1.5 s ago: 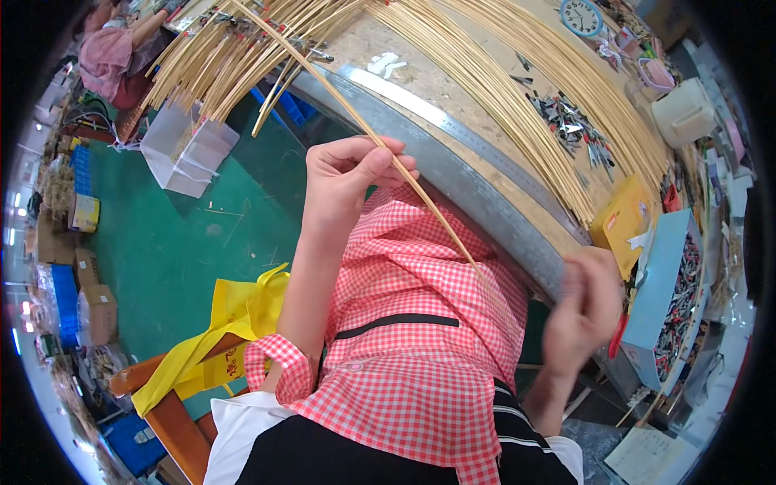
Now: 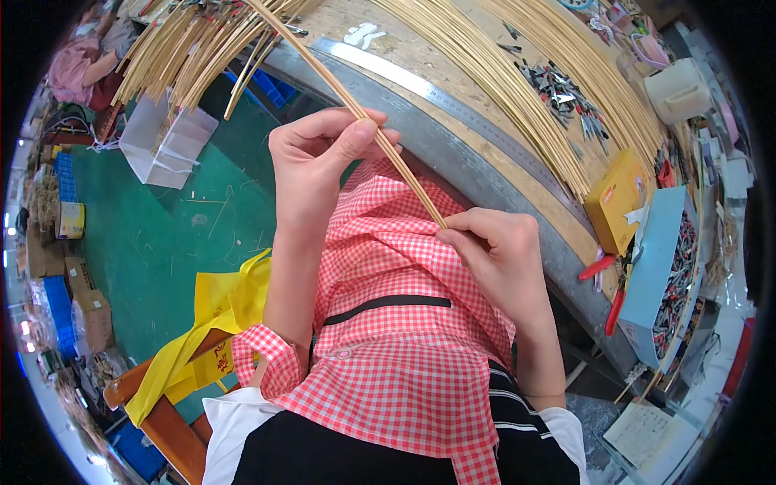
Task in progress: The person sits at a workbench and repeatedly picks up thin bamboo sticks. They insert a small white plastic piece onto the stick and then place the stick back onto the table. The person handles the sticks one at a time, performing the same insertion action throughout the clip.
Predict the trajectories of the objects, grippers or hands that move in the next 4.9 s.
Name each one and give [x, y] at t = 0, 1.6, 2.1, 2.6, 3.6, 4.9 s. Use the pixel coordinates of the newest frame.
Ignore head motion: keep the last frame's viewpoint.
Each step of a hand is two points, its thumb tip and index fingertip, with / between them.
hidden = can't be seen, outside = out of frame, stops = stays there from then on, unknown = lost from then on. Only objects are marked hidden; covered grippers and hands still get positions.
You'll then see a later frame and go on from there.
bunch of thin bamboo sticks: [361, 116] [595, 101] [598, 90] [523, 61] [611, 134] [601, 191]
small metal clip: hidden hidden hidden hidden [509, 184] [478, 200]
left hand: [365, 122]/[377, 119] [500, 162]/[506, 151] [499, 149]/[504, 125] [418, 139]/[427, 136] [464, 184]/[469, 180] [445, 189]/[449, 182]
right hand: [448, 236]/[452, 226] [535, 138]/[536, 134] [525, 114]/[521, 121] [555, 114]/[549, 111] [514, 195]/[506, 170] [591, 192]/[583, 176]

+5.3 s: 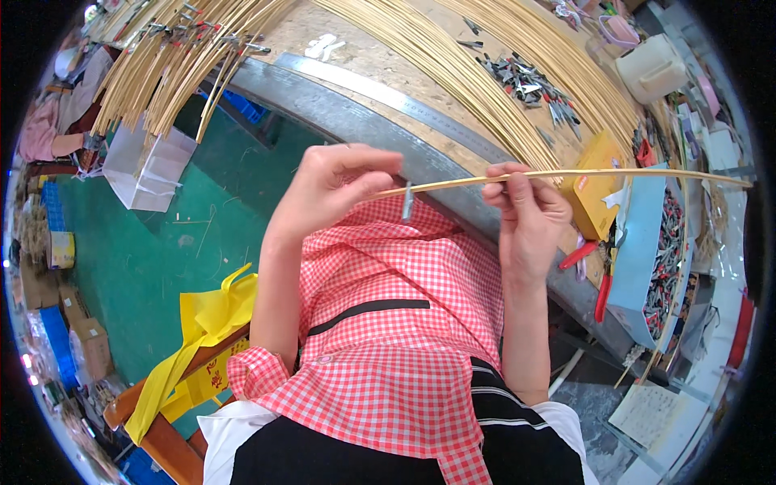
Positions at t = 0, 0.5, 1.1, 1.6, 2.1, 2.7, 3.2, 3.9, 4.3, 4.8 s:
bunch of thin bamboo sticks: [552, 173] [498, 179] [479, 200] [474, 170] [473, 159] [467, 169] [468, 172] [475, 209] [458, 210] [467, 217]
small metal clip: [407, 201] [357, 210] [295, 222] [291, 224] [288, 227] [291, 230] [297, 233] [289, 234] stops
small metal clip: hidden hidden hidden hidden [562, 135] [454, 192] [449, 190] hidden hidden [412, 244]
left hand: [387, 180]/[395, 163] [419, 204]/[427, 189] [420, 206]/[428, 194] [412, 190]/[416, 196] [410, 183]/[412, 184] [418, 185]/[418, 179] [424, 189]/[425, 184] [426, 207]/[438, 173] [431, 219]/[431, 205] [436, 224]/[444, 224]
right hand: [517, 174]/[507, 164] [402, 216]/[394, 198] [496, 196]/[493, 186] [528, 142]/[525, 130] [555, 138]/[558, 130] [460, 201]/[447, 178] [454, 201]/[444, 177] [432, 213]/[430, 204] [451, 218]/[454, 199] [487, 217]/[491, 206]

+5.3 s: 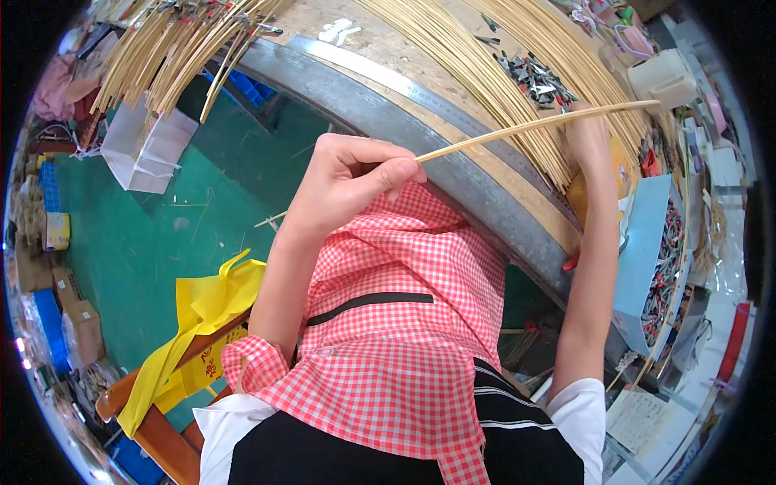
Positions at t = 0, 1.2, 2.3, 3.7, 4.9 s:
bunch of thin bamboo sticks: [436, 153] [447, 178] [493, 152] outside hidden
small metal clip: [273, 224] [257, 221] [332, 144] [245, 13] hidden
small metal clip: hidden [463, 186] [674, 244] hidden hidden
left hand: [415, 169]/[420, 174] [439, 185]/[438, 179] [277, 126]/[281, 119] [183, 55]/[189, 39] [354, 128]/[366, 106]
right hand: [571, 121]/[572, 117] [463, 203]/[460, 186] [682, 238]/[676, 228] [607, 97]/[609, 92] [625, 188]/[618, 186]

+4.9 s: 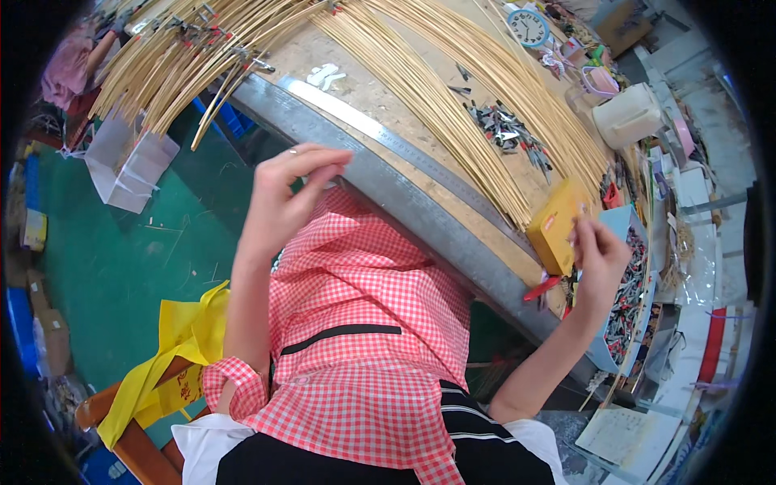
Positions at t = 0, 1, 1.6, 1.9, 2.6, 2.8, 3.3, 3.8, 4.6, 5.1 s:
bunch of thin bamboo sticks: [540, 97] [307, 148] [307, 158] [309, 159] [311, 171] [306, 168] [306, 166] [314, 164] [306, 164] [286, 161]
left hand: [334, 171]/[347, 152] [314, 152]/[333, 142] [314, 158]/[334, 147] [315, 158]/[334, 148] [303, 158]/[323, 157] [302, 159]/[321, 160] [310, 165]/[326, 165] [328, 166]/[342, 169] [320, 168]/[336, 167] [297, 160]/[316, 156]
right hand: [582, 223]/[576, 221] [445, 263]/[442, 258] [446, 266]/[445, 258] [445, 265]/[444, 260] [434, 275]/[435, 261] [462, 241]/[461, 234] [479, 170]/[481, 167] [526, 234]/[526, 235] [616, 294]/[611, 291] [495, 276]/[497, 274]

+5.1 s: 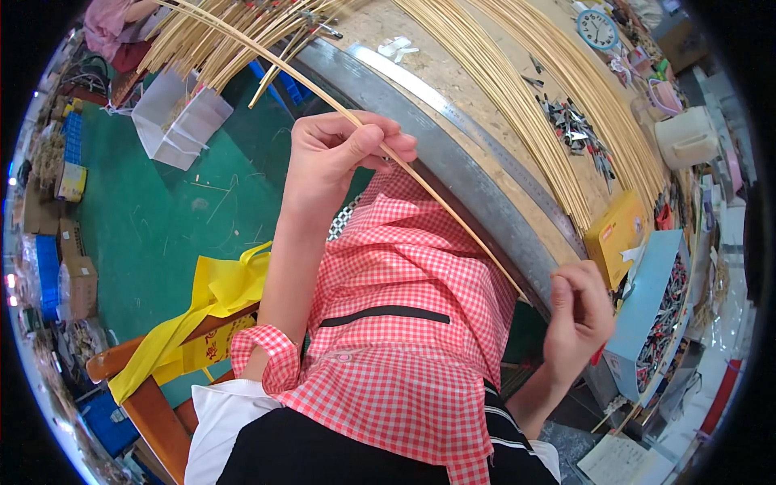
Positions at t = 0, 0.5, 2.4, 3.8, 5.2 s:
bunch of thin bamboo sticks: [361, 126] [361, 120] [631, 183] [566, 109] [612, 162]
left hand: [375, 126]/[393, 125] [390, 136]/[408, 134] [535, 201]/[545, 190] [463, 179]/[470, 186] [478, 203]/[480, 205]
right hand: [556, 278]/[559, 276] [503, 270]/[506, 266] [582, 188]/[586, 174] [572, 157]/[577, 154] [538, 236]/[540, 223]

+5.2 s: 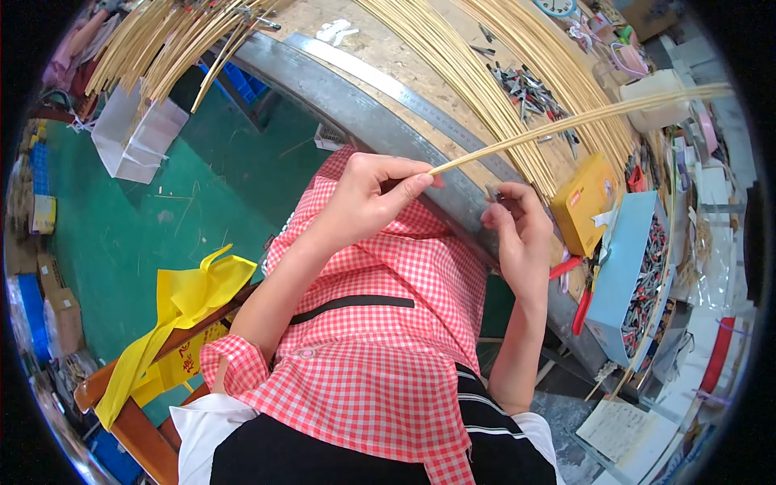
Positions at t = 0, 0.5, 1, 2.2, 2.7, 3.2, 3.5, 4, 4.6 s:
bunch of thin bamboo sticks: [570, 122] [583, 151] [582, 152] [562, 193] [490, 214] [476, 204] [476, 214] [469, 163] [462, 168]
small metal clip: [493, 199] [505, 193] [508, 192] [442, 205] [370, 208] [292, 214] [287, 219] [273, 222] [278, 226]
left hand: [426, 181]/[429, 182] [438, 196]/[444, 191] [438, 197]/[443, 192] [402, 185]/[411, 174] [434, 221]/[446, 203] [415, 209]/[423, 195] [435, 221]/[441, 207] [413, 179]/[417, 180] [418, 181]/[418, 179]
right hand: [497, 207]/[499, 194] [508, 209]/[514, 192] [509, 205]/[513, 198] [552, 191]/[548, 177] [394, 217]/[391, 196] [550, 206]/[543, 195] [503, 214]/[501, 207] [544, 132]/[548, 136] [550, 152]/[553, 140]

